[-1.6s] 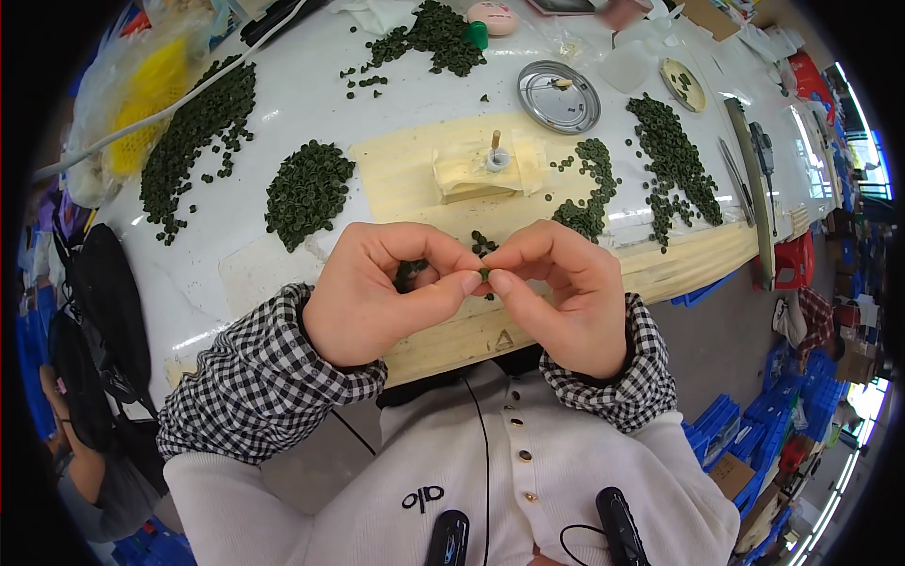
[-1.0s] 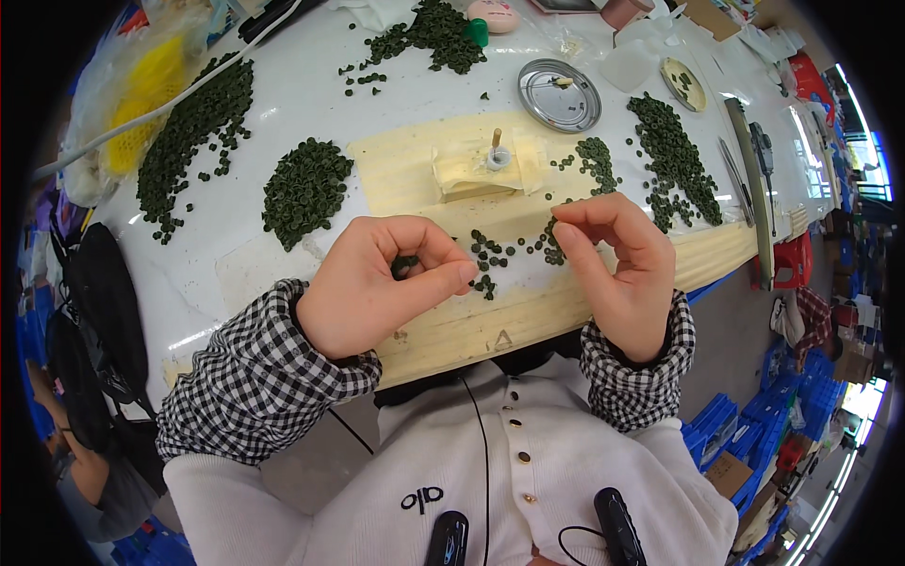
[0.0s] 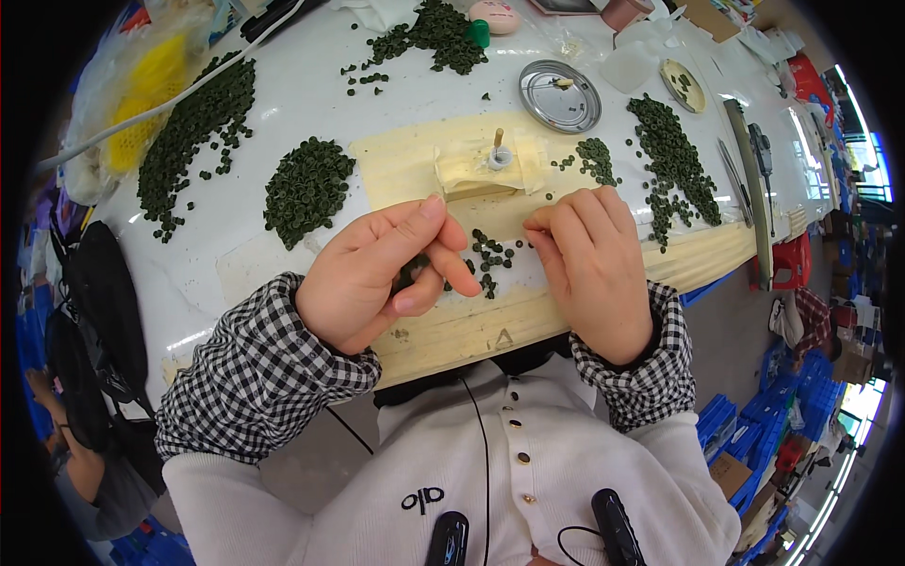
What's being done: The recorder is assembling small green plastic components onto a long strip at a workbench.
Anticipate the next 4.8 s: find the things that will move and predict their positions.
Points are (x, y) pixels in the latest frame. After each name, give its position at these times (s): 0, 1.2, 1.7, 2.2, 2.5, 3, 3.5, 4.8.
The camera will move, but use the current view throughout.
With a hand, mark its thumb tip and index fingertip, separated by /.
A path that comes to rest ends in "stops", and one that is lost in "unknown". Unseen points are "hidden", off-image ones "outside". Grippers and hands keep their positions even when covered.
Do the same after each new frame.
left hand: (426, 197)/(453, 244) (466, 256)/(473, 269) (466, 244)/(483, 267) (439, 217)/(473, 243) (446, 226)/(479, 225) (451, 228)/(486, 224) (443, 227)/(476, 228) (455, 247)/(477, 248)
right hand: (538, 243)/(545, 233) (507, 271)/(502, 250) (517, 267)/(513, 249) (520, 267)/(519, 255) (519, 263)/(521, 247) (521, 264)/(523, 248) (521, 266)/(519, 248) (514, 256)/(512, 240)

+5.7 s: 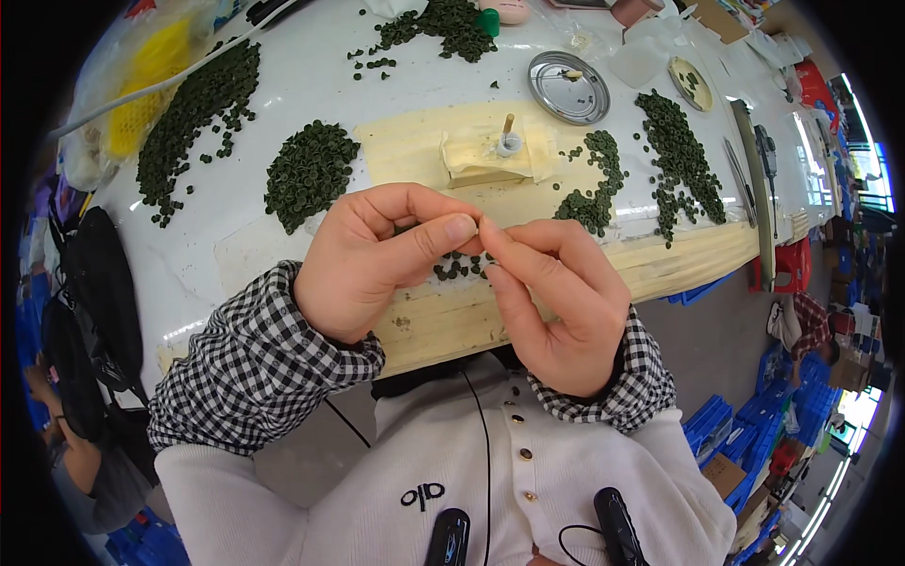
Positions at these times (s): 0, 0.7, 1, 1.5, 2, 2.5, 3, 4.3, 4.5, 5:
handful of dark green plastic caps: hidden (418, 250) (417, 252) (413, 253) (413, 258) (396, 236) (406, 271) (403, 277) hidden hidden
left hand: (457, 223)/(473, 227) (478, 257)/(486, 262) (476, 265)/(487, 261) (471, 265)/(479, 260) (468, 274)/(475, 267) (457, 250)/(454, 249) (445, 219)/(481, 220) (457, 234)/(493, 231) (460, 236)/(483, 238) (464, 238)/(489, 242)
right hand: (501, 267)/(497, 238) (509, 271)/(516, 248) (517, 266)/(513, 246) (516, 260)/(506, 243) (511, 267)/(501, 250) (563, 233)/(567, 219) (549, 236)/(559, 227) (592, 265)/(590, 246) (567, 283)/(570, 271) (553, 284)/(564, 282)

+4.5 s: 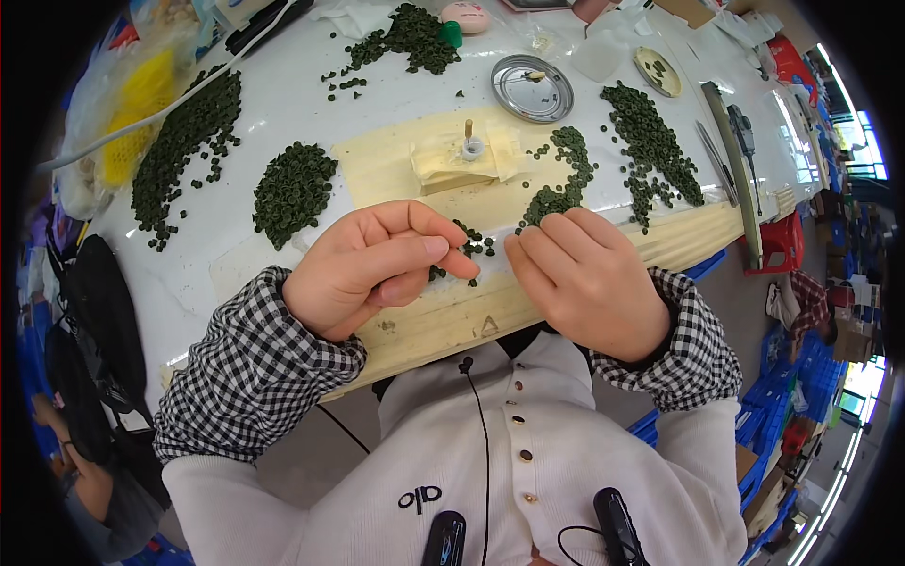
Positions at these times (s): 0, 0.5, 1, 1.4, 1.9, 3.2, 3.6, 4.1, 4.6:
left hand: (432, 239)/(455, 239) (437, 241)/(462, 243) (434, 246)/(459, 248) (431, 247)/(456, 249) (431, 248)/(454, 251) (442, 270)/(446, 248) (427, 251)/(435, 239) (436, 260)/(454, 260) (447, 266)/(458, 262)
right hand: (544, 276)/(545, 264) (531, 279)/(541, 276) (544, 247)/(544, 238) (595, 190)/(594, 171) (558, 238)/(554, 223) (490, 260)/(483, 245) (470, 267)/(469, 244) (477, 274)/(480, 255) (486, 269)/(477, 249)

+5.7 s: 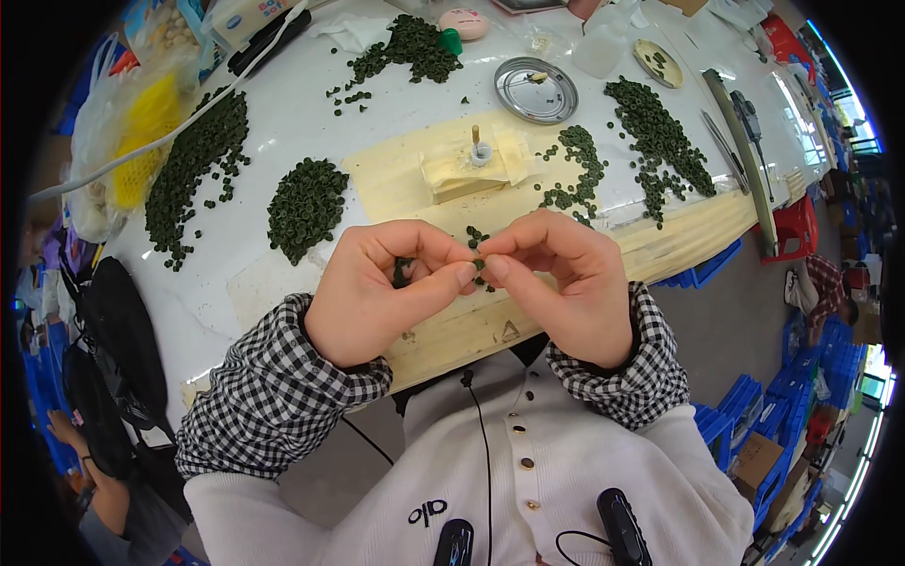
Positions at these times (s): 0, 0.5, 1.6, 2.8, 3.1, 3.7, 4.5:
handful of dark green plastic caps: (402, 270) (398, 288) (404, 280) hidden hidden hidden (410, 287)
left hand: (462, 276)/(463, 275) (436, 244)/(463, 238) (413, 212)/(451, 232) (447, 249)/(481, 256) (456, 258)/(470, 251) (467, 274)/(488, 280) (474, 286)/(481, 289)
right hand: (506, 263)/(497, 247) (547, 248)/(555, 237) (570, 270)/(561, 244) (568, 243)/(567, 228) (574, 238)/(578, 228) (512, 272)/(520, 258) (508, 281)/(499, 268)

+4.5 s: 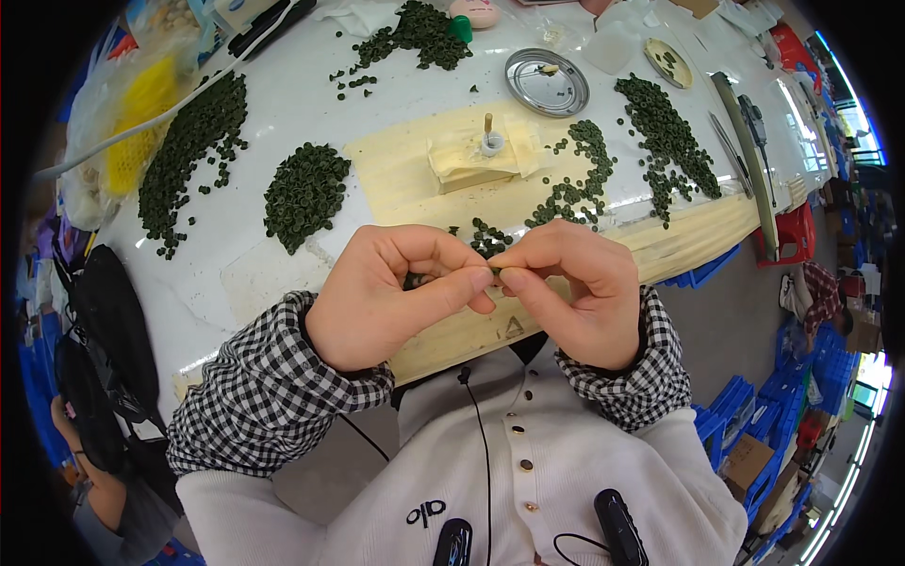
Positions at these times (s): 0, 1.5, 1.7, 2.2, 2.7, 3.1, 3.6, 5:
small green plastic piece: (496, 270) (488, 260) (484, 265) (504, 249) (500, 249) (490, 253) stops
handful of dark green plastic caps: (413, 280) hidden hidden hidden (415, 257) (410, 263) (404, 262) hidden
left hand: (480, 280)/(487, 283) (469, 256)/(478, 266) (475, 258)/(481, 267) (451, 234)/(485, 235) (463, 255)/(482, 235) (469, 268)/(478, 247) (467, 265)/(469, 247) (462, 253)/(479, 251)
right hand: (516, 276)/(507, 262) (514, 267)/(501, 247) (511, 269)/(504, 249) (524, 254)/(524, 242) (520, 260)/(518, 246) (514, 259)/(514, 245) (510, 268)/(502, 248) (506, 262)/(506, 240)

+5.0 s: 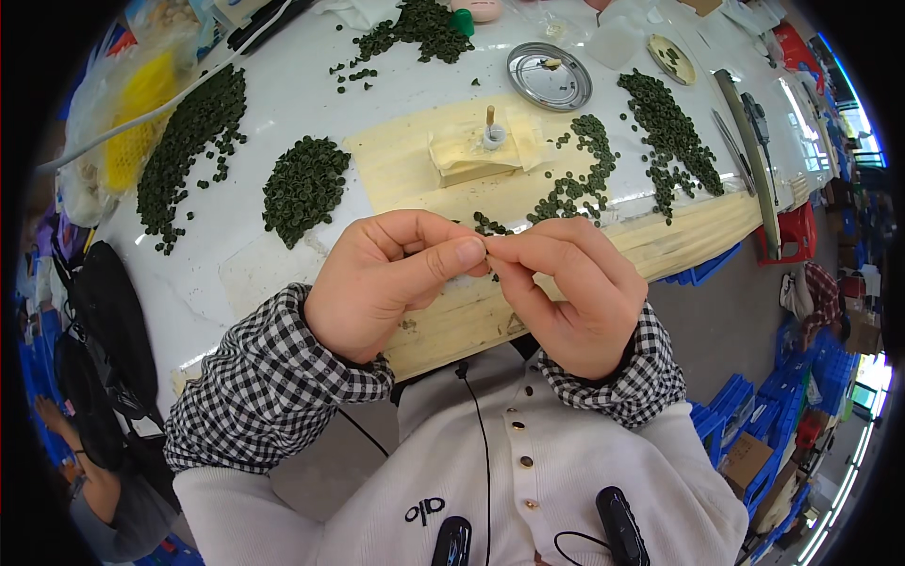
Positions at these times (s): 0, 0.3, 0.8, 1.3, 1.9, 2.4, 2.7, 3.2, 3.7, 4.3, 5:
small green plastic piece: hidden hidden hidden hidden (517, 225) (518, 229) (512, 231) (502, 233) (505, 231) (510, 235) (508, 241)
handful of dark green plastic caps: hidden (409, 257) (405, 266) (405, 271) (389, 240) (405, 283) hidden hidden hidden (409, 288) hidden
left hand: (463, 247)/(480, 246) (469, 251)/(484, 243) (465, 267)/(475, 255) (471, 273)/(480, 260) (454, 233)/(449, 231) (439, 228)/(472, 208) (464, 242)/(502, 248) (452, 230)/(496, 230) (453, 224)/(494, 235) (451, 221)/(486, 221) (458, 239)/(490, 227)
right hand: (507, 256)/(507, 234) (511, 256)/(506, 236) (512, 260)/(497, 238) (507, 265)/(498, 248) (533, 239)/(523, 214) (536, 240)/(528, 220) (526, 247)/(515, 231) (520, 248)/(507, 218) (525, 238)/(521, 220) (529, 241)/(529, 223) (527, 251)/(527, 232)

